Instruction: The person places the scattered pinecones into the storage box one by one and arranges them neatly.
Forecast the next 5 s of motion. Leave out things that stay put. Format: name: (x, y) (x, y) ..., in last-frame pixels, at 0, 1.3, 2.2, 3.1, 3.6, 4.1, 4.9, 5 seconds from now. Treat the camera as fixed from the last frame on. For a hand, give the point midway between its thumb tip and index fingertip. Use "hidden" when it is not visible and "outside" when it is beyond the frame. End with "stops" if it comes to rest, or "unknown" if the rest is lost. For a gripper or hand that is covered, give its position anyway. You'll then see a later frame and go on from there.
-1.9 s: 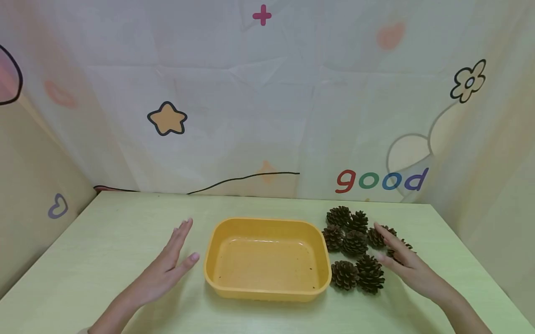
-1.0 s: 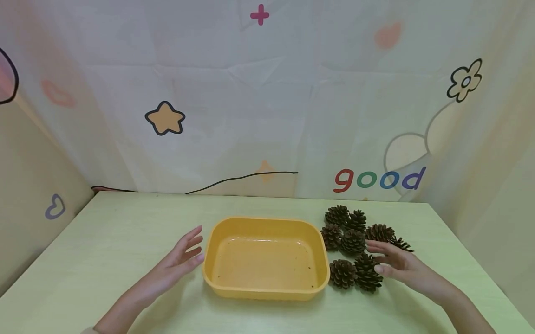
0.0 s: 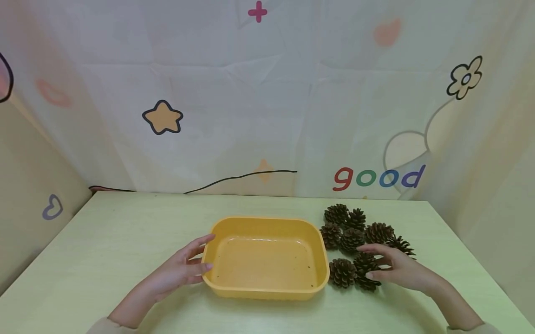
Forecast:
brown pinecone: (366, 272) (372, 268) (352, 257) (313, 253) (291, 255) (272, 256) (244, 264) (241, 265)
right hand: (357, 254) (365, 249) (348, 243) (312, 238) (290, 242) (271, 244) (244, 252) (242, 253)

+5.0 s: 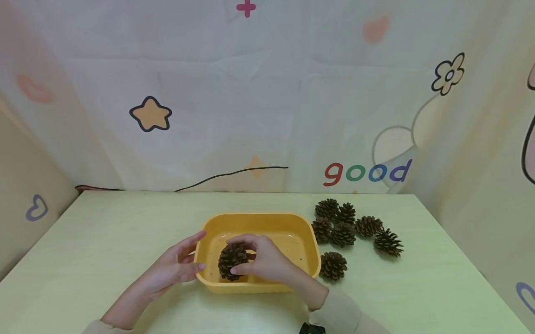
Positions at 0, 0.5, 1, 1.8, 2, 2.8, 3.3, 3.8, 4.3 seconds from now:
brown pinecone: (233, 262) (224, 265) (221, 266) stops
right hand: (234, 250) (226, 254) (223, 260) (222, 258) (222, 256) (223, 256) (225, 253) (241, 249) (269, 245)

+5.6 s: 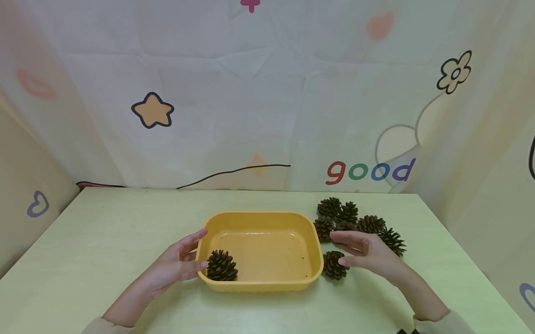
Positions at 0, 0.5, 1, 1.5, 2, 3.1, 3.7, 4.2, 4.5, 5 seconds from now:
brown pinecone: (335, 265) (335, 265) (335, 265) (336, 264) (335, 264) (348, 255) (340, 253) (322, 251) (312, 248) (292, 251)
right hand: (332, 241) (335, 248) (334, 254) (333, 255) (332, 255) (347, 245) (339, 241) (322, 239) (312, 237) (293, 239)

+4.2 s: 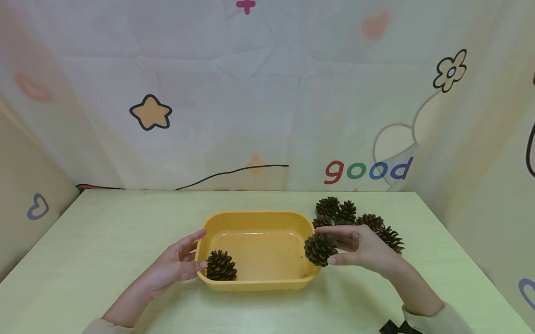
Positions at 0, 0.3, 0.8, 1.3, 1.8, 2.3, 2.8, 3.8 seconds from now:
brown pinecone: (319, 250) (309, 247) (290, 250) (270, 257) (258, 260) (252, 265) stops
right hand: (320, 238) (310, 236) (292, 239) (272, 246) (261, 249) (254, 252) (253, 255) (252, 257)

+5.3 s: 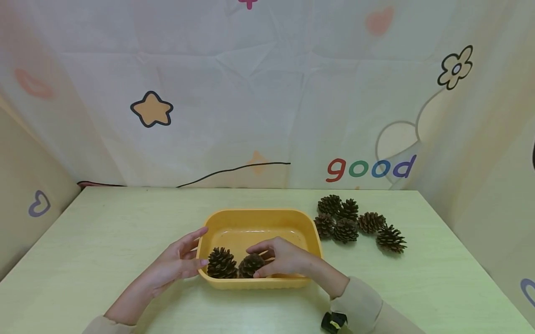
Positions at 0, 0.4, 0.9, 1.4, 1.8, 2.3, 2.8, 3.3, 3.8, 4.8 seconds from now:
right hand: (253, 256) (256, 256) (265, 253) (283, 241) (304, 231) (328, 224) (344, 215) (346, 214) (343, 217) (340, 221)

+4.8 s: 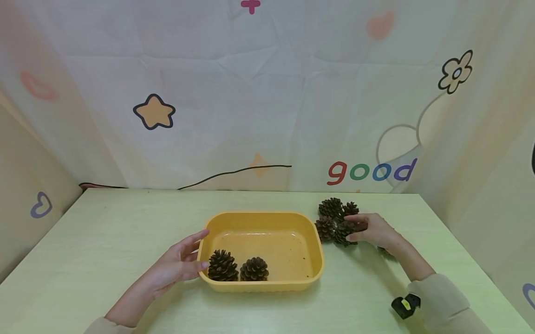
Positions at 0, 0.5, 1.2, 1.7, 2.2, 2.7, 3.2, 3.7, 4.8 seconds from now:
brown pinecone: (346, 234) (346, 233) (351, 234) (348, 236) (334, 236) (314, 241) (301, 246) (291, 251) (283, 265)
right hand: (341, 224) (342, 225) (348, 225) (347, 225) (335, 226) (317, 232) (302, 237) (293, 242) (283, 254)

